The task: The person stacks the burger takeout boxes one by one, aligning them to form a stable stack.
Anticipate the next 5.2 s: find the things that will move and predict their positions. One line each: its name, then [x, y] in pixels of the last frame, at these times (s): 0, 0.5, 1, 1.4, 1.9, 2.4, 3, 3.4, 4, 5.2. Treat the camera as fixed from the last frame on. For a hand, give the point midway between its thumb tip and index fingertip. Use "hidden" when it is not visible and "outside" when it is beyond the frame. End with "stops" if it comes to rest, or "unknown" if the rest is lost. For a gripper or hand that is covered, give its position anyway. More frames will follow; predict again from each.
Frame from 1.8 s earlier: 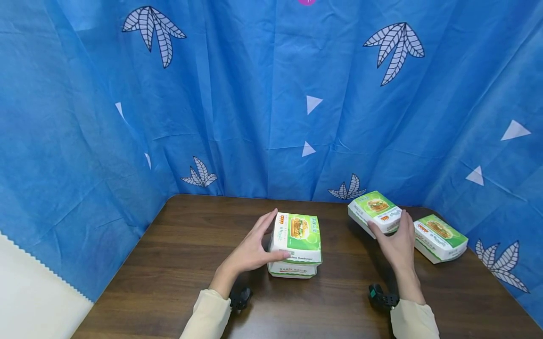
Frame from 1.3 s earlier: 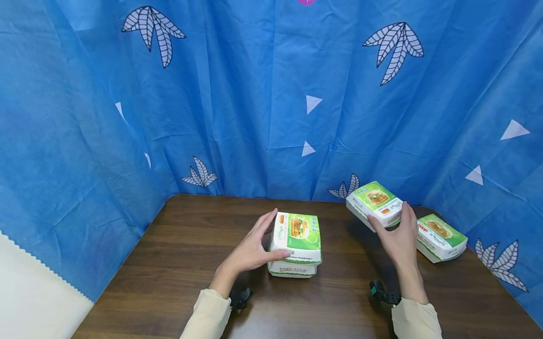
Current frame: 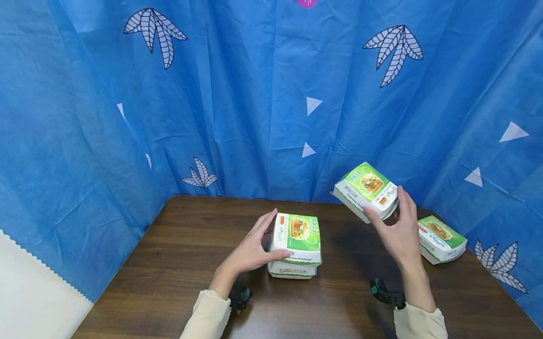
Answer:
green and white burger box: [367, 191] [355, 193] [340, 197] [328, 200] [314, 207] [305, 216] [303, 220] stops
left hand: [283, 232] [282, 231] [282, 231] [283, 231] [282, 231] [281, 230] [281, 230] [279, 225] [281, 216] unknown
right hand: [386, 198] [374, 198] [358, 202] [346, 204] [332, 209] [322, 216] [319, 220] [318, 221] [318, 221] [341, 206]

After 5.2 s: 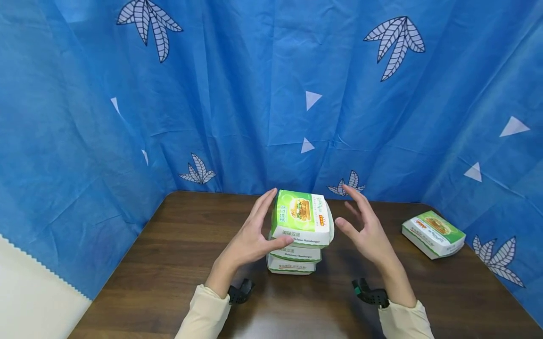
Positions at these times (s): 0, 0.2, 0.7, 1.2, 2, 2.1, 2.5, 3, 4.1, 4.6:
right hand: [341, 202] [349, 198] [373, 194] [395, 194] [426, 200] [429, 201] [441, 207] [447, 216] [441, 232] [438, 236]

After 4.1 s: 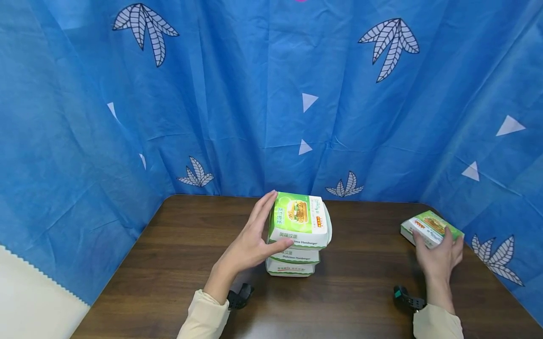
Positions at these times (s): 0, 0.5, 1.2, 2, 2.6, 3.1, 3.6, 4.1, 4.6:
green and white burger box: [432, 234] [430, 233] [419, 229] [400, 225] [384, 223] [374, 223] [368, 222] stops
right hand: [439, 232] [437, 236] [428, 234] [409, 231] [391, 228] [381, 227] [374, 227] stops

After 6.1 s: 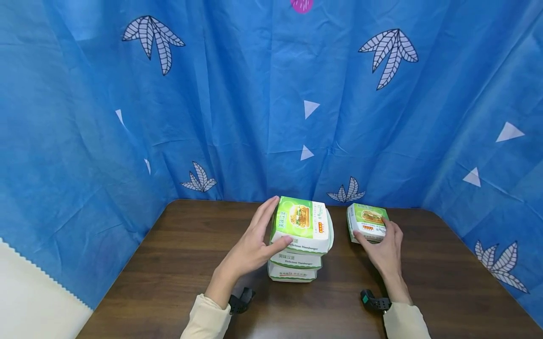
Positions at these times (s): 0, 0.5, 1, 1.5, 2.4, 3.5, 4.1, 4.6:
green and white burger box: [368, 224] [365, 220] [366, 213] [366, 204] [364, 196] [351, 190] [330, 197] [316, 204]
right hand: [373, 227] [370, 223] [371, 216] [372, 208] [374, 202] [366, 202] [352, 208] [342, 211]

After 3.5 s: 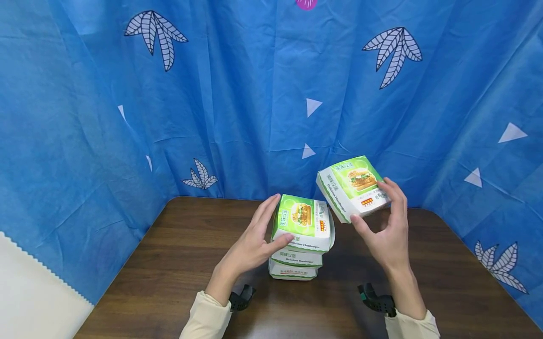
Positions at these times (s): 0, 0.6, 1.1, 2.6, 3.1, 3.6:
green and white burger box: [353, 189] [332, 195] [318, 202] [307, 203] stops
right hand: [368, 201] [354, 207] [344, 209] [335, 213] stops

